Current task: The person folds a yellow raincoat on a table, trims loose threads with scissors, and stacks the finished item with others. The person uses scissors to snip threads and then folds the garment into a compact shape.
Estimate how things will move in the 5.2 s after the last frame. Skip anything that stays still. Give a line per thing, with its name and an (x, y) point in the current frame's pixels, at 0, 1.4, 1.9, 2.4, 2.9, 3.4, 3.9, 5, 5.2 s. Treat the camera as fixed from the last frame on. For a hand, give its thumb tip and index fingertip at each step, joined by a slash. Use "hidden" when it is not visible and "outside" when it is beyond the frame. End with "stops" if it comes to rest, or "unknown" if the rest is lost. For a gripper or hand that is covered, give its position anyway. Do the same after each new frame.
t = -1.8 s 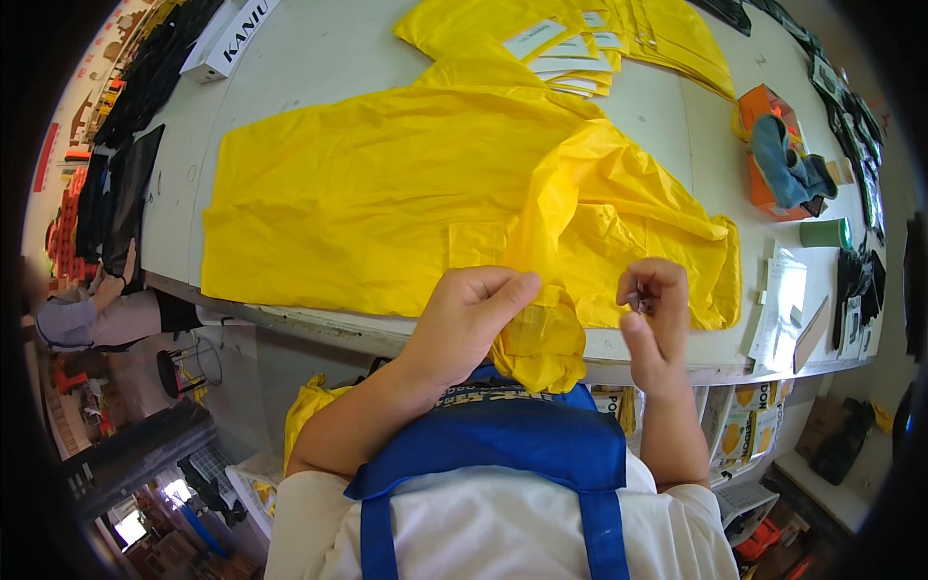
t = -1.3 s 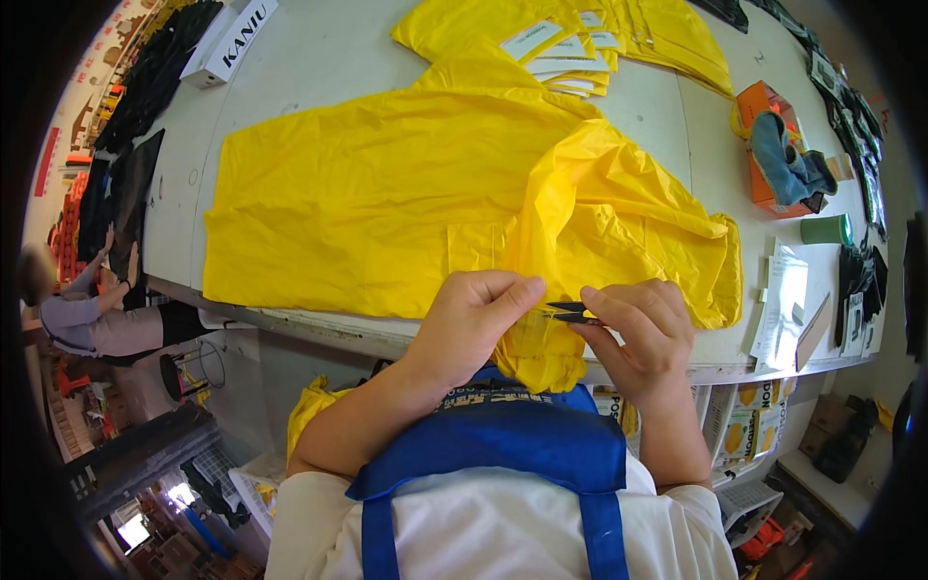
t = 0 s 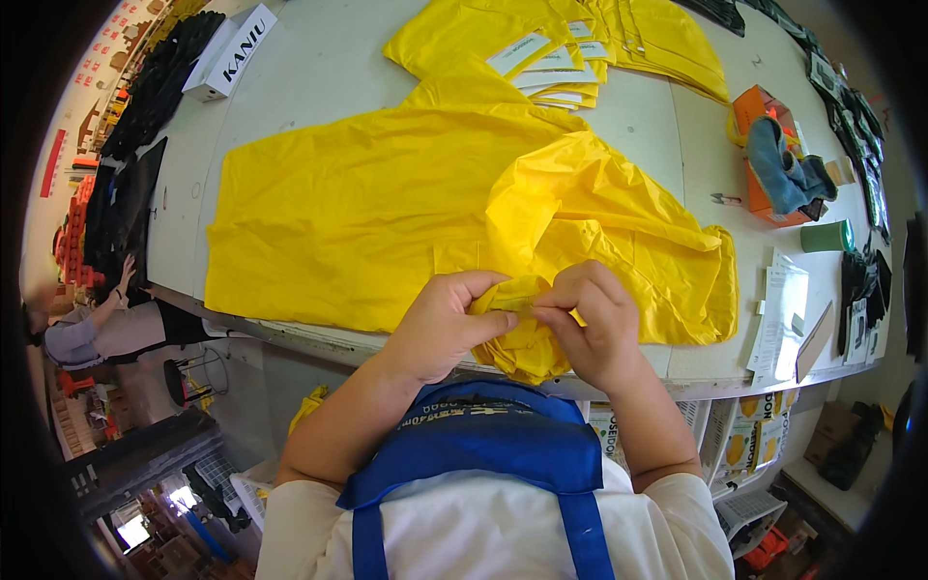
yellow raincoat: (464, 225) (446, 228) (437, 223) (421, 219) (416, 224) (413, 226) (412, 231) (429, 221) (427, 223)
small thread scissors: (726, 199) (726, 199) (726, 199) (726, 203) (721, 161) (540, 310) (525, 320) (697, 202) (697, 202)
left hand: (516, 325)/(528, 289) (525, 333)/(533, 333) (495, 296)/(507, 297) (490, 306)/(503, 283) (499, 328)/(511, 295) (494, 323)/(512, 293) (496, 330)/(517, 300) (484, 309)/(486, 288) (514, 360)/(527, 364)
right hand: (537, 314)/(540, 297) (543, 365)/(546, 354) (595, 269)/(590, 257) (721, 222)/(727, 199) (716, 173)/(728, 166) (560, 330)/(547, 285) (548, 330)/(539, 300) (540, 308)/(533, 261) (517, 278)/(534, 264)

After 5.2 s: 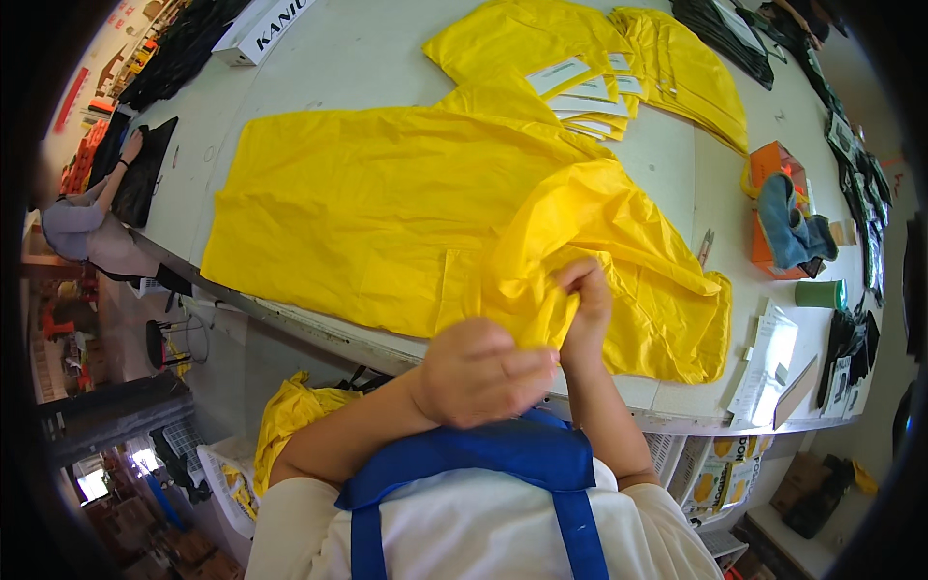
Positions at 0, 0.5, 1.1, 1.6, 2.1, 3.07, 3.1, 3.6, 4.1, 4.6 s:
yellow raincoat: (458, 229) (462, 235) (436, 229) (420, 222) (437, 203) (420, 210) (421, 210) (429, 211) (429, 215) (438, 216)
left hand: (526, 375)/(541, 380) (369, 190)/(373, 183) (356, 167)/(359, 163) (389, 159)/(362, 147) (339, 159)/(333, 163) (342, 173)/(345, 137) (343, 170)/(347, 133) (380, 134)/(387, 125) (411, 103)/(414, 97) (454, 110)/(453, 110)
right hand: (533, 295)/(552, 285) (574, 212)/(593, 181) (623, 162)/(625, 165) (620, 160)/(626, 164) (617, 158)/(619, 161) (624, 162)/(626, 168) stops

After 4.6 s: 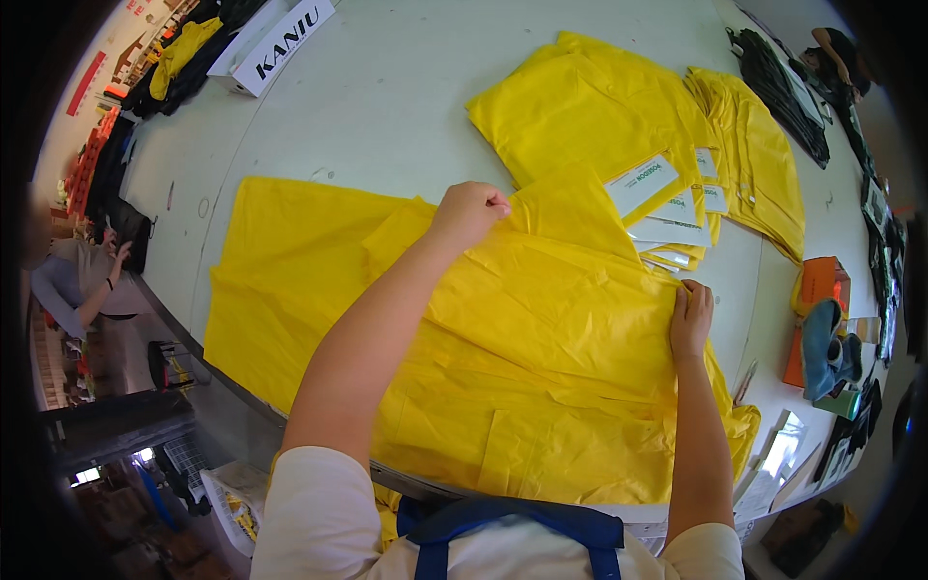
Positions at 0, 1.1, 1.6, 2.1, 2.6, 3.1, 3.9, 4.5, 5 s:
yellow raincoat: (478, 345) (464, 346) (427, 420) (508, 436) (419, 409) (365, 381) (346, 369) stops
left hand: (506, 211)/(503, 208) (420, 215)/(425, 198) (346, 443)/(346, 439) (373, 431)/(360, 428) (387, 420)/(376, 401) (263, 361)/(240, 346) (221, 291)/(223, 282) (208, 287)/(210, 284) (226, 301)/(219, 279)
right hand: (684, 291)/(687, 285) (691, 304)/(693, 288) (650, 506)/(651, 505) (732, 425)/(728, 418) (578, 458)/(585, 425) (512, 451)/(524, 420) (519, 454)/(531, 426) stops

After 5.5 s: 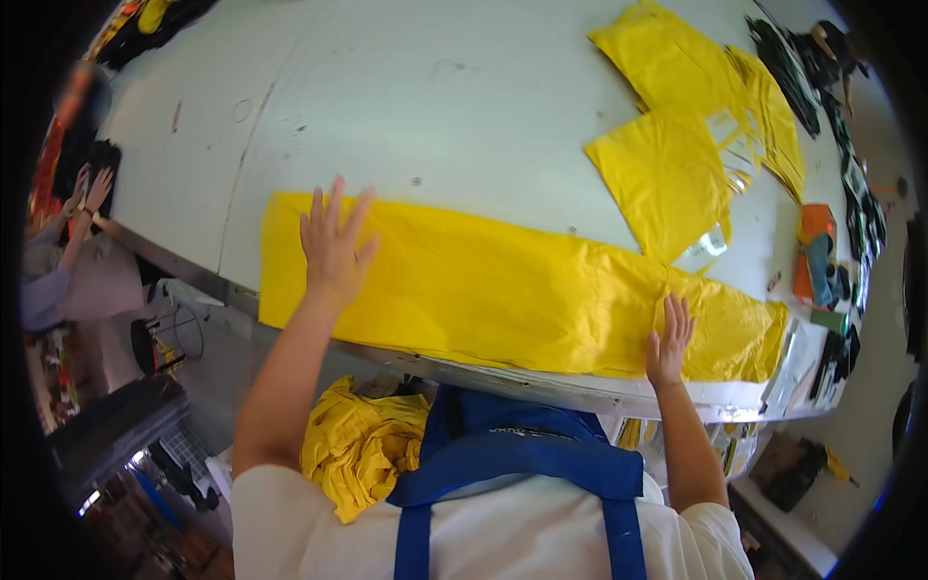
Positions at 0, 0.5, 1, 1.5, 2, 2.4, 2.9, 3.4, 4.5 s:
yellow raincoat: (515, 297) (563, 308) (569, 307) (672, 318) (728, 321) (718, 335) (709, 327) (719, 331) (770, 358)
left hand: (369, 232)/(360, 192) (320, 327)/(314, 320) (373, 312)/(375, 309) (773, 369)/(784, 343) (715, 369)/(738, 353) (683, 280)/(681, 256) (638, 280)/(634, 254) (666, 352)/(674, 310) (813, 354)/(805, 325)
right hand: (649, 332)/(667, 299) (647, 328)/(677, 299) (576, 373)/(625, 319) (591, 361)/(621, 325) (621, 425)/(622, 398) (773, 336)/(769, 341) (775, 312)/(772, 317) (779, 317)/(794, 308) (736, 323)/(726, 301)

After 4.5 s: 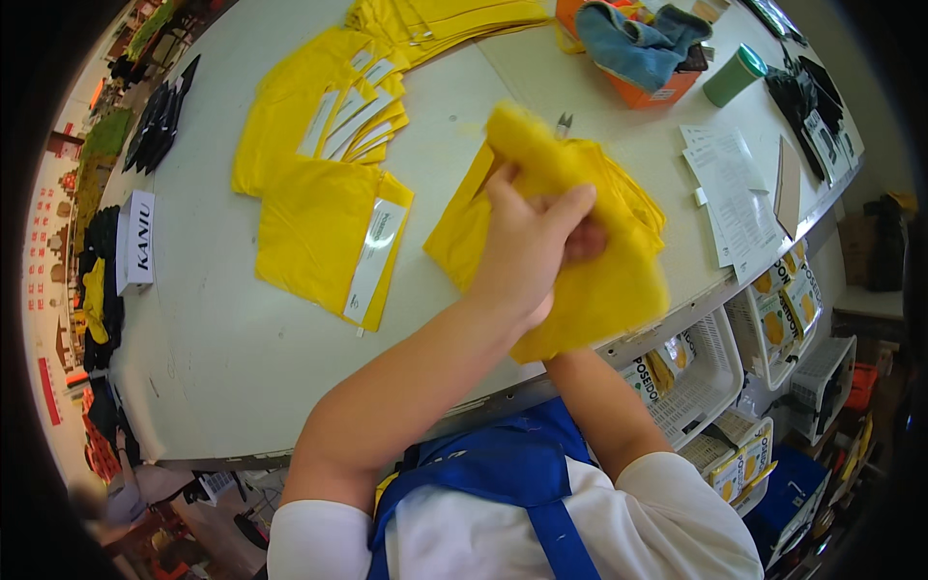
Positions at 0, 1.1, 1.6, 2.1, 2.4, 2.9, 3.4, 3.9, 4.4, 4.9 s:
yellow raincoat: (573, 254) (528, 235) (497, 244) (516, 266) (529, 264) (510, 279) (498, 302) (472, 221) (466, 265) (460, 312)
yellow pouch with white label: (331, 239) (331, 239) (331, 239) (331, 239) (331, 239) (331, 239) (331, 239) (363, 285) (366, 306) (346, 301)
left hand: (585, 201)/(554, 167) (476, 328)/(472, 283) (460, 322)/(464, 310) (513, 316)/(482, 311) (518, 324)/(513, 309) (548, 319)/(544, 308) (549, 356)/(550, 344) (435, 380)/(416, 355) (430, 362)/(408, 340) (379, 383)/(370, 354)
right hand: (495, 256)/(478, 239) (614, 282)/(626, 273) (577, 255)/(601, 237) (549, 229)/(565, 200) (569, 241)/(574, 229) (556, 264)/(551, 230) (552, 341)/(536, 264) (513, 265)/(509, 194) (499, 295)/(498, 231) (502, 320)/(473, 256)

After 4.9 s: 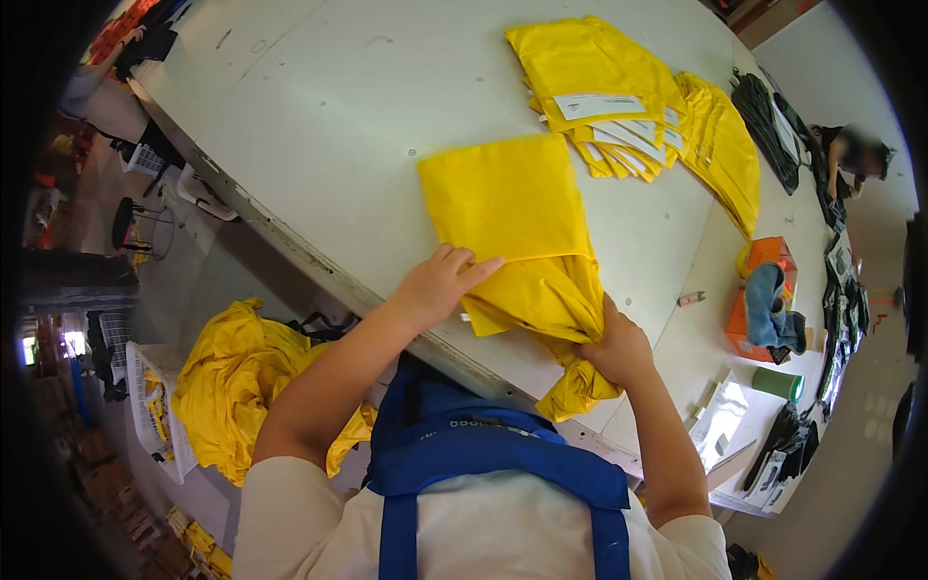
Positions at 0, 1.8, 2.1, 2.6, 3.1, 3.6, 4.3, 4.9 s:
yellow raincoat: (558, 312) (543, 337) (552, 337) (550, 335) (548, 334) (546, 334) (549, 337) (557, 340)
yellow pouch with white label: (505, 207) (563, 245) stops
left hand: (461, 283)/(489, 262) (527, 305)/(540, 298) (516, 334)/(517, 310) (519, 323)/(516, 322) (525, 320)/(526, 308) (516, 323)/(510, 319) (519, 320)/(517, 314) (525, 329)/(528, 318)
right hand: (580, 349)/(606, 296) (575, 285)/(593, 258) stops

